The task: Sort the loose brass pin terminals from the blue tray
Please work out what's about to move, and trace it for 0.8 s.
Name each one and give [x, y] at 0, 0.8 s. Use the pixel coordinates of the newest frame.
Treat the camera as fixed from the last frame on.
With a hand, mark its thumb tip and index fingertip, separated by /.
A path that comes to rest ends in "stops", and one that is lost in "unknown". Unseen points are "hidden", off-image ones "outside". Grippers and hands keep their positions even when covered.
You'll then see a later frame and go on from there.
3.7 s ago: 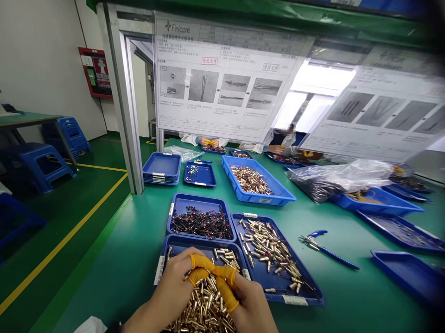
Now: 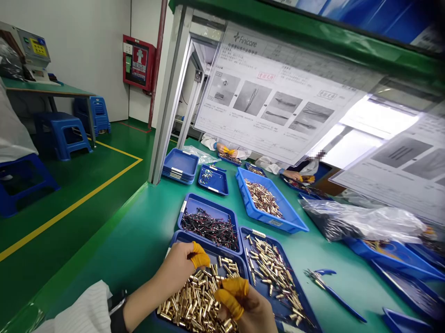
left hand: [208, 256]/[209, 268] [216, 267]/[216, 271]

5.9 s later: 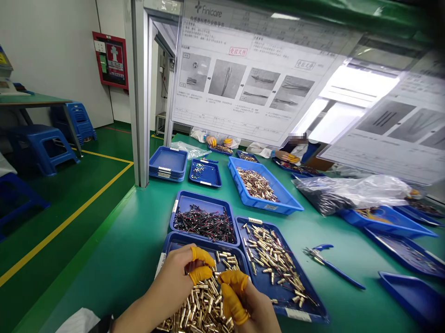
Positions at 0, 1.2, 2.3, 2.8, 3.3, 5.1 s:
left hand: [206, 268]/[215, 266] [206, 277]/[217, 276] [214, 299]/[218, 306] [213, 307]/[219, 316] [183, 256]/[197, 249] [206, 293]/[224, 294]

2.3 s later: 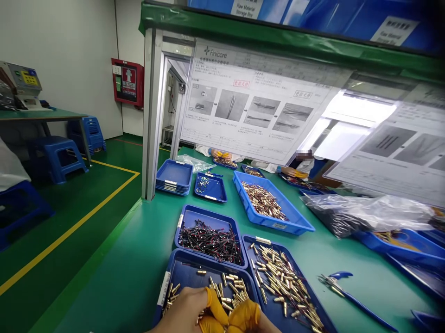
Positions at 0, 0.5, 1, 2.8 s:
left hand: [221, 329]/outside outside [187, 277]/[202, 269] [212, 321]/[232, 323]

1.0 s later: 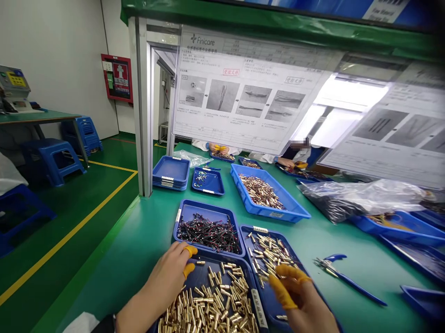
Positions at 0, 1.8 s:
left hand: [187, 268]/[201, 260] [211, 307]/[229, 309]
right hand: [266, 280]/[270, 275] [217, 317]/[223, 318]

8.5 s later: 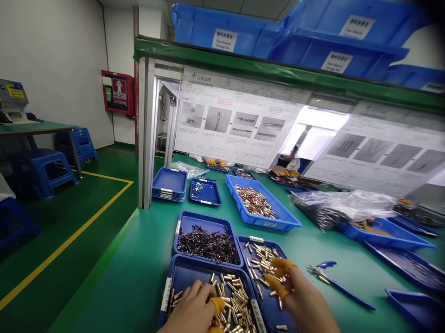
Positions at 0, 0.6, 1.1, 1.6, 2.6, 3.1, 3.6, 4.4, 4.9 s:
short red and black wire: hidden hidden hidden [214, 298] [210, 286] [213, 296] [207, 301] [208, 298] [209, 298]
left hand: [214, 331]/[218, 316] [209, 309]/[224, 308] [213, 308]/[225, 303] [217, 303]/[223, 303] [215, 299]/[220, 290] [216, 304]/[223, 299] stops
right hand: [261, 277]/[260, 269] [229, 254]/[224, 259] unknown

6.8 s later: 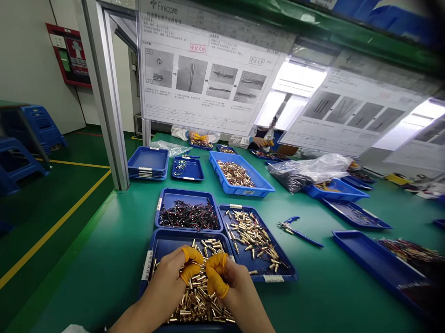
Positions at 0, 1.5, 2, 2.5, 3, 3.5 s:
small bunch of black wires: hidden hidden hidden [197, 209] [190, 210] [174, 246]

